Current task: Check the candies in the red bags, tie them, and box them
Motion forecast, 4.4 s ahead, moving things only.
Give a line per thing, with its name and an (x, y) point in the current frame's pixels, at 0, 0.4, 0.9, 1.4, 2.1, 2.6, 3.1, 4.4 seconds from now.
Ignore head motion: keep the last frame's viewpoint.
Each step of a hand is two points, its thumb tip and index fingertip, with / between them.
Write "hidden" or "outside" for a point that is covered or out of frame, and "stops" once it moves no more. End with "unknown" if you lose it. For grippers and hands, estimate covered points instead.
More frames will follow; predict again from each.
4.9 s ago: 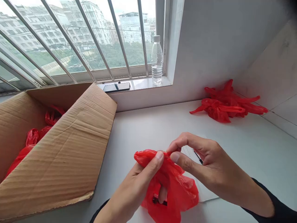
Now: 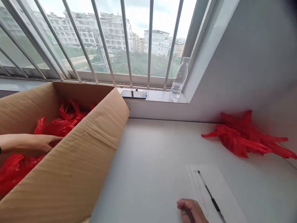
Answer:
red plastic candy bag: (234, 142) (234, 142) (234, 132) (226, 141) (173, 160) (172, 161) (168, 162) (176, 158)

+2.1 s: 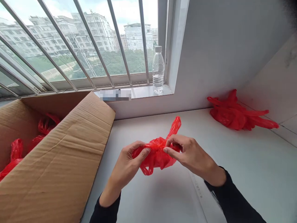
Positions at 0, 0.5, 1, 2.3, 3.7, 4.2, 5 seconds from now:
red plastic candy bag: (158, 155) (160, 156) (156, 158) (161, 152) (151, 173) (151, 170) (176, 204)
left hand: (150, 147)/(152, 152) (149, 148)/(150, 148) (146, 148)/(143, 157) (140, 142)/(143, 137) unknown
right hand: (167, 147)/(168, 149) (170, 150)/(169, 150) (173, 150)/(169, 152) (174, 140)/(176, 146) (178, 155)/(174, 157) (179, 155)/(175, 145) (168, 211)/(161, 186)

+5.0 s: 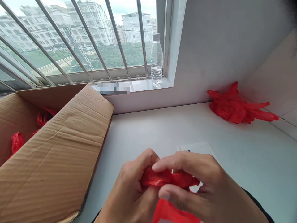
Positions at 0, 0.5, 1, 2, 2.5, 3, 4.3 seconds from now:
red plastic candy bag: (169, 192) (177, 171) (173, 178) (151, 173) (159, 170) (161, 164) (157, 147)
left hand: (169, 178)/(156, 187) (148, 137)/(157, 149) (118, 165)/(148, 192) (157, 145)/(163, 158) (152, 154)/(162, 141) (153, 147)/(161, 138) (137, 134)/(140, 127)
right hand: (161, 197)/(155, 174) (185, 140)/(187, 131) (207, 163)/(206, 158) (172, 163)/(171, 158) (164, 140)/(153, 140) (161, 139)/(159, 145) (175, 127)/(174, 132)

